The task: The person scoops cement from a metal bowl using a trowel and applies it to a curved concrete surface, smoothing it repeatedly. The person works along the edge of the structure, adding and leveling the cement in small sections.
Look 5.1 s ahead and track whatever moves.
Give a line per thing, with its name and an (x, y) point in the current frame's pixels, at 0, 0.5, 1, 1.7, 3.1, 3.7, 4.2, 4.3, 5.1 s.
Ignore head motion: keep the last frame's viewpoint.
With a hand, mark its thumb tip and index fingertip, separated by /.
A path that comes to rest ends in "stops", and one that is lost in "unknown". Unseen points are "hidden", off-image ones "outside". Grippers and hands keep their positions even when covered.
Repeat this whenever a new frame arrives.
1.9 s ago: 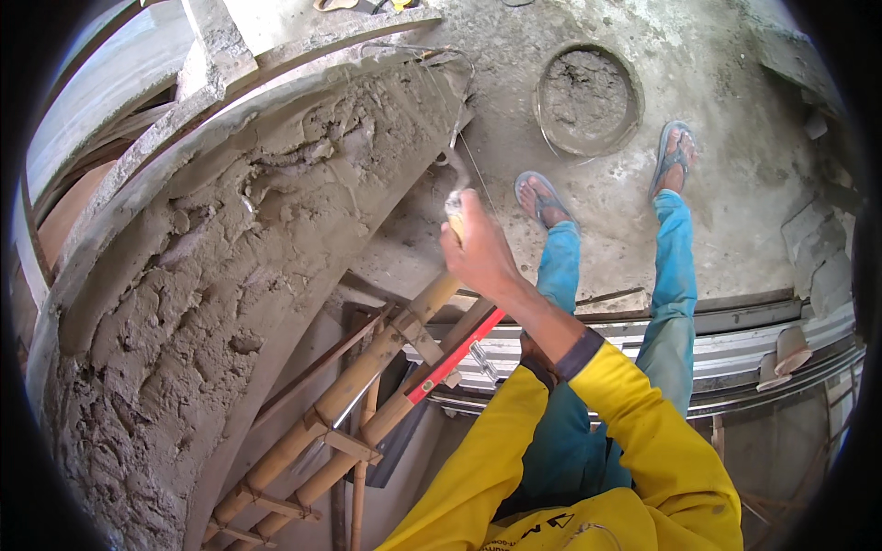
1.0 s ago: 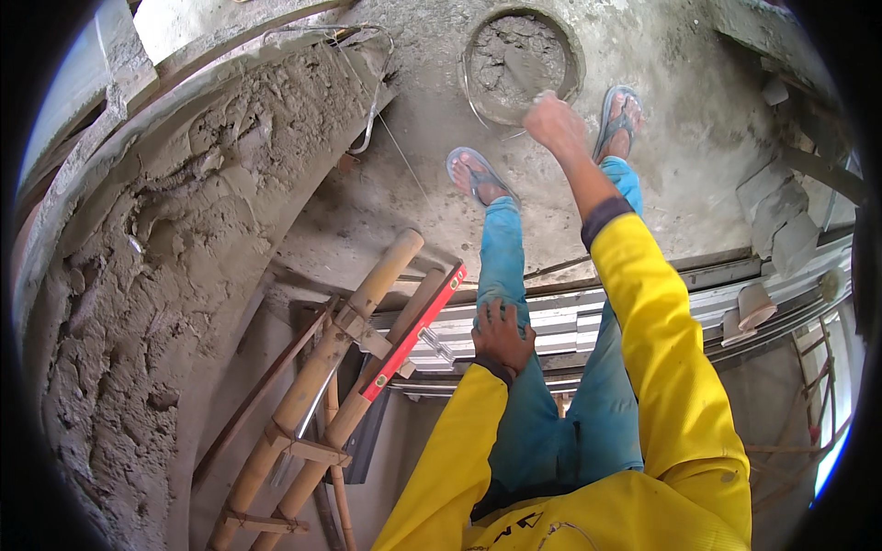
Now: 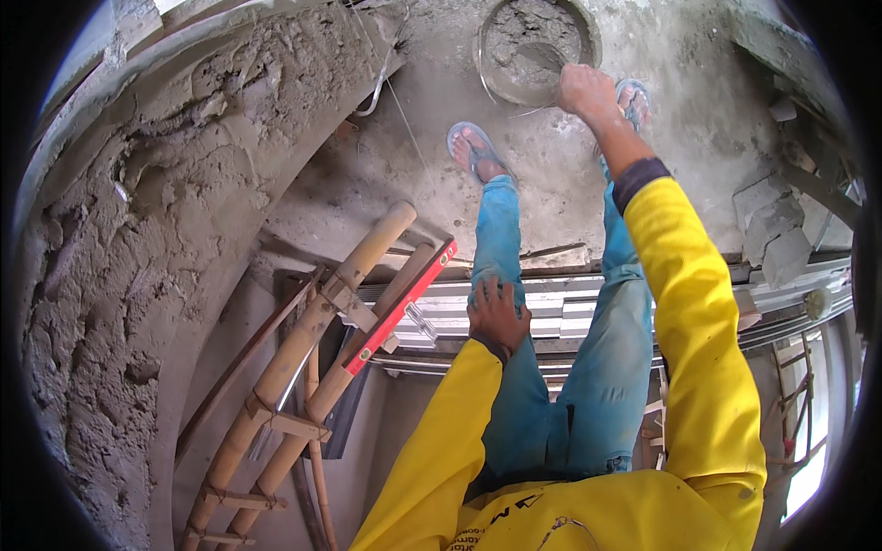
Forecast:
metal trowel with wooden handle: (549, 63) (544, 76) (546, 56) (562, 80) (535, 83) (546, 86) (372, 232) (407, 139) (344, 188)
right hand: (566, 84)/(568, 82) (564, 93)/(567, 87) (569, 76)/(568, 73) (587, 107)/(588, 102) (522, 100)/(526, 106) (519, 129)/(526, 114) (380, 274)/(392, 249) (391, 211)/(407, 185) (359, 259)/(366, 227)

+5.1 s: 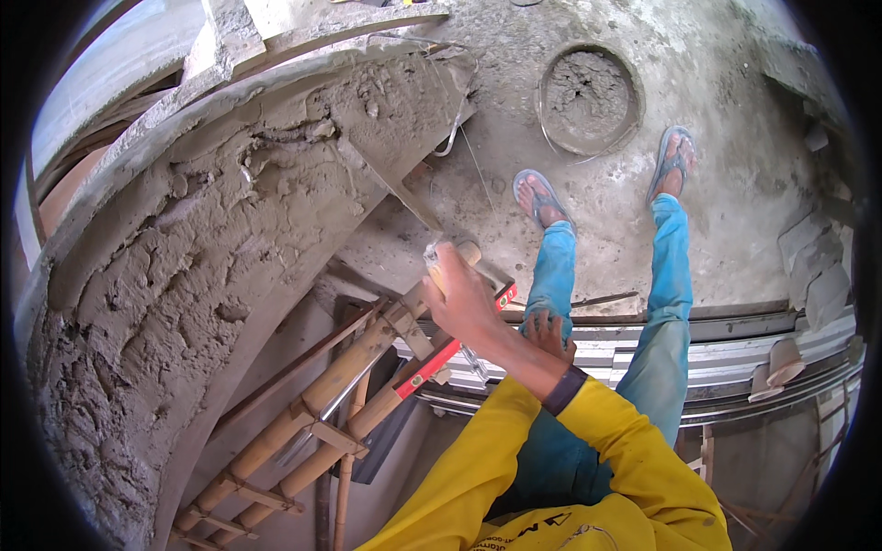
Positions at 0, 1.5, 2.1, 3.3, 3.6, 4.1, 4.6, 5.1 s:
metal trowel with wooden handle: (420, 218) (406, 177) (606, 180) (593, 126) (604, 123) (609, 140) (574, 130) (470, 145)
left hand: (569, 341)/(555, 315) (566, 341)/(553, 317) (566, 341)/(552, 317) (573, 169)/(574, 165) (570, 176)/(573, 174) (569, 358)/(558, 330) (551, 341)/(543, 314) (557, 342)/(545, 314)
right hand: (428, 280)/(437, 253) (446, 186)/(440, 199) (596, 207)/(602, 203) (595, 133)/(601, 137) (602, 139)/(606, 151) (619, 169)/(623, 155) (518, 186)/(539, 157) (447, 212)/(465, 191)

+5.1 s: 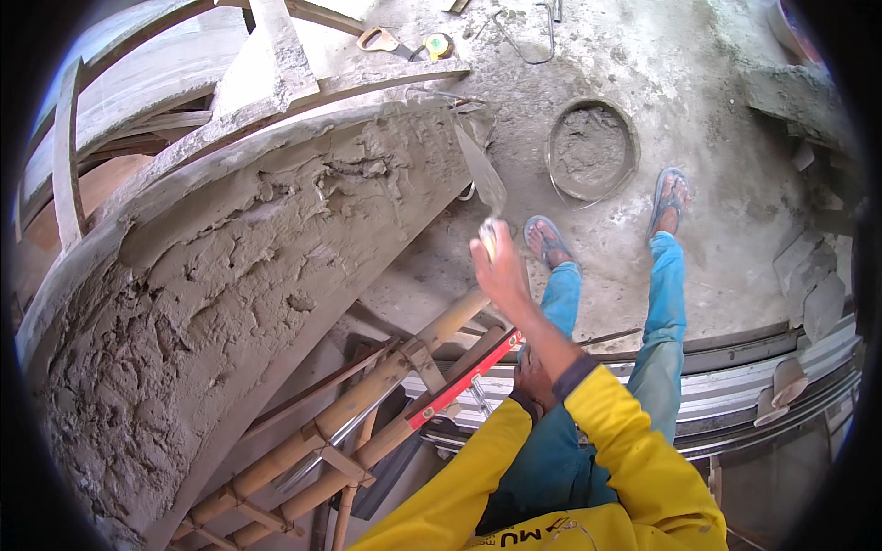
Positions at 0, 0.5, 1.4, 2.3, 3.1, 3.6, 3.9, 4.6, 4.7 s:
metal trowel with wooden handle: (491, 190) (436, 210) (495, 171) (430, 167) (459, 166) (463, 184) (454, 213) (459, 263) (515, 263)
left hand: (565, 370)/(553, 345) (567, 377)/(554, 349) (567, 380)/(559, 355) (577, 375)/(559, 348) (523, 400)/(538, 390) (567, 375)/(558, 350) stops
right hand: (471, 247)/(485, 230) (430, 271)/(444, 250) (465, 241)/(479, 213) (431, 222)/(441, 201) (450, 220)/(461, 196) (487, 195)/(479, 210) (479, 227)/(472, 243) (492, 286)/(488, 296) (539, 292)/(543, 284)

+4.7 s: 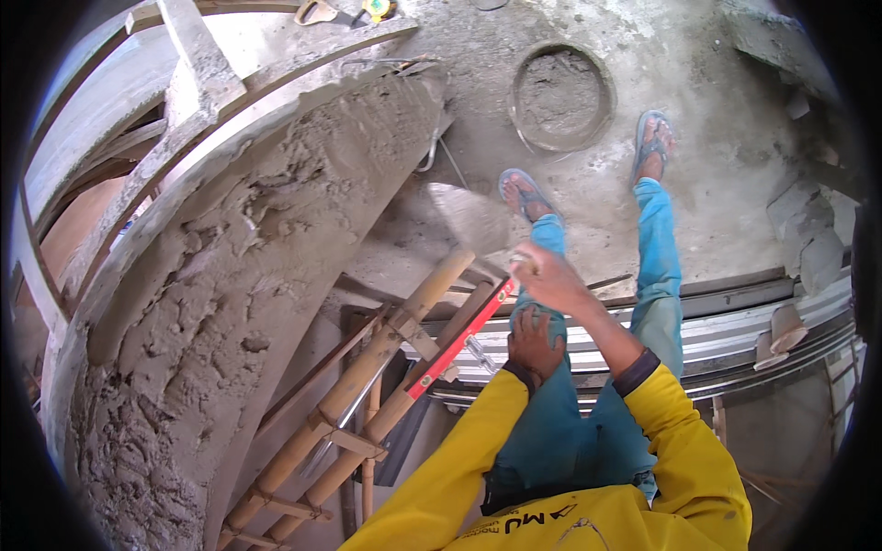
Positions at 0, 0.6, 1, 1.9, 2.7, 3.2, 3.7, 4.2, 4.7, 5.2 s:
metal trowel with wooden handle: (485, 234) (566, 128) (572, 136) (486, 178) (394, 220) (412, 258) (467, 200) (584, 162) (543, 119) (574, 136)
left hand: (559, 338)/(543, 313) (535, 164)/(520, 152) (542, 287)/(533, 265) (531, 329)/(520, 303) (544, 341)/(532, 314) (543, 342)/(534, 315) (542, 339)/(531, 312) (543, 344)/(536, 321) (548, 351)/(540, 327) (543, 344)/(536, 319)
right hand: (514, 263)/(519, 252) (570, 131)/(576, 137) (570, 159)/(575, 162) (451, 221)/(473, 197) (408, 284)/(415, 260) (452, 325)/(447, 297) (413, 284)/(429, 254) (574, 195)/(586, 185) (537, 117)/(539, 126) (571, 164)/(577, 161)

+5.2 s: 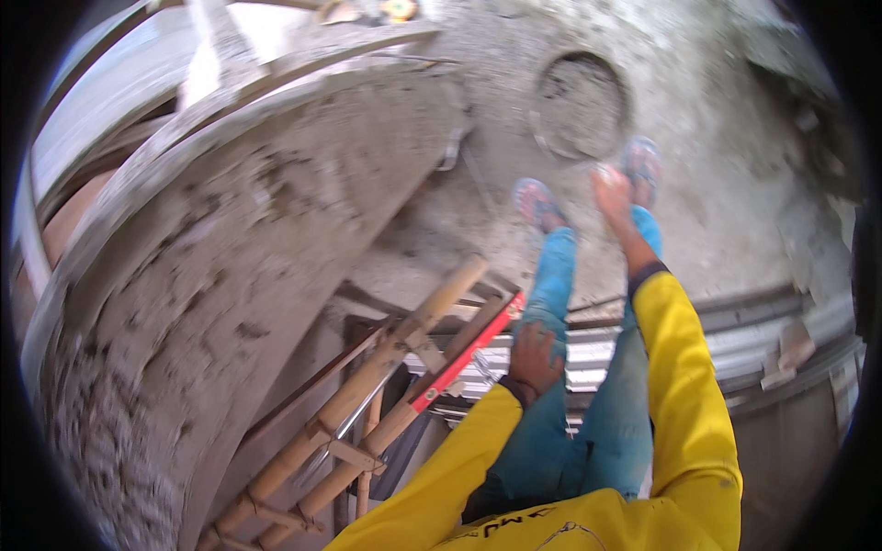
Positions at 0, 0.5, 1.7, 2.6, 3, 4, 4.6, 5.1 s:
metal trowel with wooden handle: (593, 145) (571, 164) (395, 149) (396, 259) (400, 237) (419, 306) (619, 103) (575, 65)
left hand: (557, 357)/(551, 331) (557, 353)/(550, 326) (560, 355)/(553, 327) (560, 355)/(553, 325) (561, 356)/(553, 328) (566, 352)/(558, 330) (582, 324)/(568, 310) (586, 178)/(586, 181)
right hand: (590, 173)/(595, 171) (479, 211)/(507, 188) (432, 166)/(436, 167) (450, 272)/(451, 274) (437, 238)/(438, 266) (468, 318)/(475, 323) (636, 143)/(638, 120) (593, 74)/(590, 66)

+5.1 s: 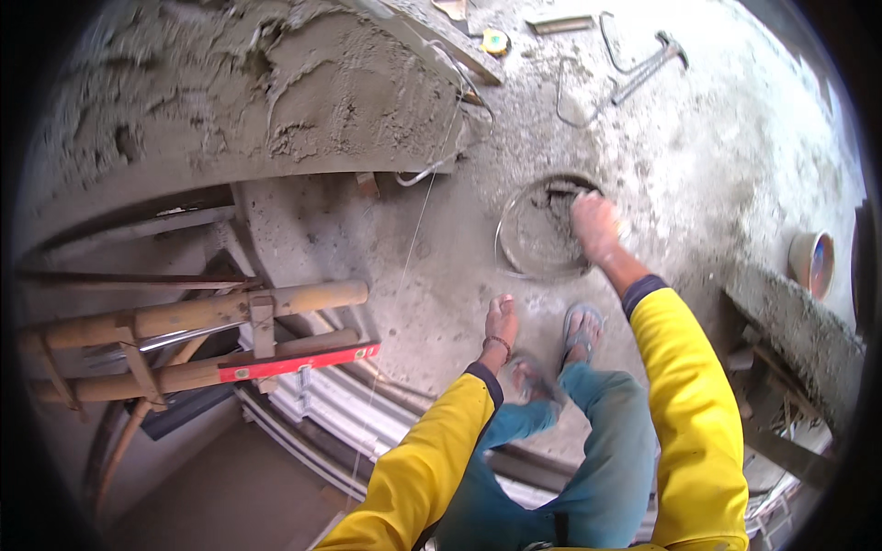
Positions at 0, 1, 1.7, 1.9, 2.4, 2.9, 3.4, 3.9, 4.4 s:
metal trowel with wooden handle: (572, 197) (550, 230) (545, 296) (541, 330) (523, 431) (472, 534) (422, 514) (404, 459) (409, 485)
round cement bucket with wire handle: (553, 227) (553, 227) (536, 280) (528, 305) (504, 367) (425, 492) (390, 470) (356, 467) (339, 458)
left hand: (505, 293)/(503, 295) (483, 182)/(503, 188) (471, 167)/(484, 169) (457, 165)/(470, 165) (435, 333)/(441, 325) (359, 492)/(360, 481) (326, 464)/(319, 455) (312, 475)/(309, 457) (298, 470)/(295, 425)
right hand: (581, 214)/(584, 207) (561, 231)/(566, 223) (525, 236)/(530, 226) (514, 239)/(520, 226) (517, 423)/(534, 400) (526, 549)/(537, 541) (467, 540)/(495, 521) (419, 479)/(452, 464) (438, 530)/(459, 498)

